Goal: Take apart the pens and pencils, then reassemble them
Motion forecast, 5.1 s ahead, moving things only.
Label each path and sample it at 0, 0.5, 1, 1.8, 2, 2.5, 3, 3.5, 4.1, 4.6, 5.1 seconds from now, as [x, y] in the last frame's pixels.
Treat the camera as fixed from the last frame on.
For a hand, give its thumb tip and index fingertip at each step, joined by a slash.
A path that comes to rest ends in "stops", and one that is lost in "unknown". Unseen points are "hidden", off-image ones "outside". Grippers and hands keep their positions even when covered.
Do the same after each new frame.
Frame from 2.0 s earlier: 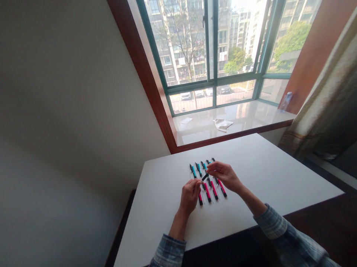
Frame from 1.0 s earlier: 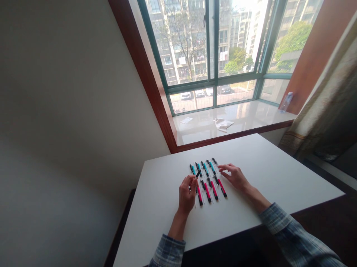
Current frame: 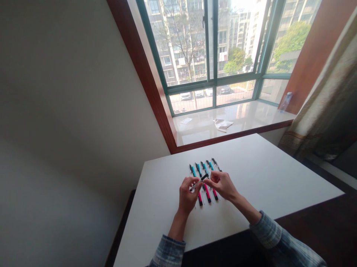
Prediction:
black pen grip section: [204, 177] [207, 181] [206, 181] [203, 178] [203, 178] [201, 175] [202, 175] [202, 175] [201, 174] [201, 170] [230, 166]
right hand: [204, 180]/[217, 184] [205, 175]/[217, 184] [205, 175]/[216, 183] [203, 177]/[201, 166] [203, 176]/[202, 166] [202, 175]/[201, 163] [202, 175]/[201, 164] [202, 176]/[198, 165] [200, 176]/[198, 166] [203, 169]/[201, 157] [226, 169]/[224, 165]

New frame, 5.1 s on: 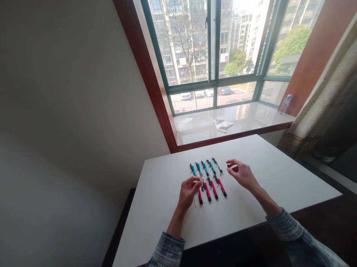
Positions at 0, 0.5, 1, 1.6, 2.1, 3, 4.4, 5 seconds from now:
black pen grip section: [230, 165] [227, 175] [227, 176] [227, 176] [229, 175] [225, 177] stops
right hand: [227, 168]/[225, 164] [226, 175]/[221, 172] [225, 176]/[220, 174] [225, 175]/[220, 173] [228, 175]/[223, 169] [225, 177]/[222, 170] [225, 174]/[223, 170] [207, 178]/[205, 179]

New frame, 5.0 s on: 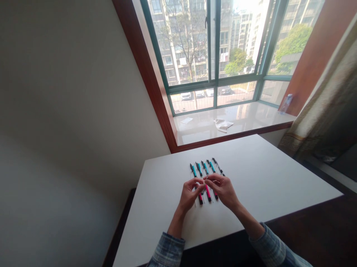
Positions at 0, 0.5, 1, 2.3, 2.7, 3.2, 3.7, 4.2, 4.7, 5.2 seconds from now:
thin pen refill: [204, 182] [204, 180] [203, 186] [229, 189] [227, 191] stops
left hand: [206, 185]/[205, 185] [200, 180]/[202, 180] [204, 183]/[204, 187] [200, 180]/[201, 183] [200, 180]/[201, 183] [201, 180]/[202, 183] [201, 181]/[202, 183] [200, 181]/[201, 183] [204, 185]/[207, 186] [205, 185]/[209, 187]
right hand: [206, 179]/[204, 180] [210, 178]/[207, 180] [204, 190]/[203, 192] [231, 187]/[226, 188] [231, 191]/[225, 192] [229, 191]/[223, 191] [228, 191]/[223, 191] [233, 181]/[228, 179] [210, 190]/[203, 181] [210, 188]/[204, 183]

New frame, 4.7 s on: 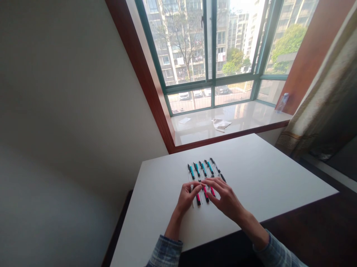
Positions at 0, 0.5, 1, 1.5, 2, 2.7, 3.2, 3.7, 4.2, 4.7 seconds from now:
clear pen barrel with black end: hidden hidden hidden hidden [197, 188] [200, 186] [206, 179] [206, 176] [233, 171] [231, 186]
left hand: [202, 186]/[205, 186] [203, 186]/[207, 188] [200, 184]/[204, 186] [197, 182]/[203, 183] [192, 178]/[199, 176] [197, 180]/[197, 176] [200, 182]/[198, 179] stops
right hand: [208, 191]/[201, 182] [208, 189]/[202, 183] [225, 180]/[219, 173] [226, 180]/[220, 174] [203, 197]/[204, 193] [203, 193]/[205, 194] [213, 178]/[213, 176] [211, 174]/[209, 171] [236, 175]/[235, 173] [235, 194]/[231, 192]

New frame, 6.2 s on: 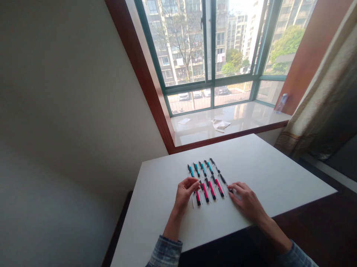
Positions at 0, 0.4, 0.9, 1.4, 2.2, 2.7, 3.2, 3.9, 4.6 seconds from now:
left hand: [200, 183]/[199, 182] [200, 183]/[199, 182] [200, 183]/[199, 182] [204, 190]/[205, 191] [203, 188]/[204, 183] [193, 179]/[195, 181] [185, 177]/[189, 180] [186, 177]/[190, 180] [179, 159]/[179, 161]
right hand: [231, 192]/[227, 189] [230, 193]/[226, 189] [230, 192]/[226, 188] [211, 195]/[208, 190] [216, 180]/[215, 180] [225, 178]/[221, 179] [225, 181]/[221, 184] [225, 181]/[220, 181] [217, 156]/[214, 154]

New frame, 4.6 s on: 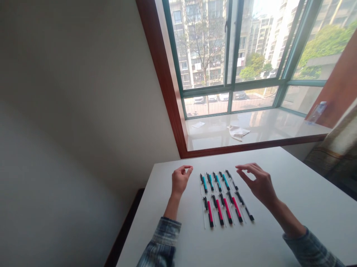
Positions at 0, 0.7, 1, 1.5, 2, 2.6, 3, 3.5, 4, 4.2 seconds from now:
black tapered grip of teal pen: [201, 179] [201, 179] [201, 179] [201, 179] [201, 179] [201, 179] [202, 175] [202, 169] [194, 164] [195, 164]
left hand: [194, 168]/[193, 169] [200, 170]/[200, 170] [200, 170]/[200, 172] [200, 169]/[200, 170] [210, 168]/[209, 172] [203, 178]/[205, 162] [203, 180]/[204, 163] [202, 171]/[203, 163] [191, 160]/[192, 162] [192, 161]/[193, 162]
right hand: [239, 172]/[236, 168] [218, 165]/[215, 165] [218, 167]/[215, 166] [217, 166]/[214, 167] [212, 172]/[210, 171] [215, 168]/[212, 165] [214, 168]/[211, 165] [216, 165]/[212, 163] stops

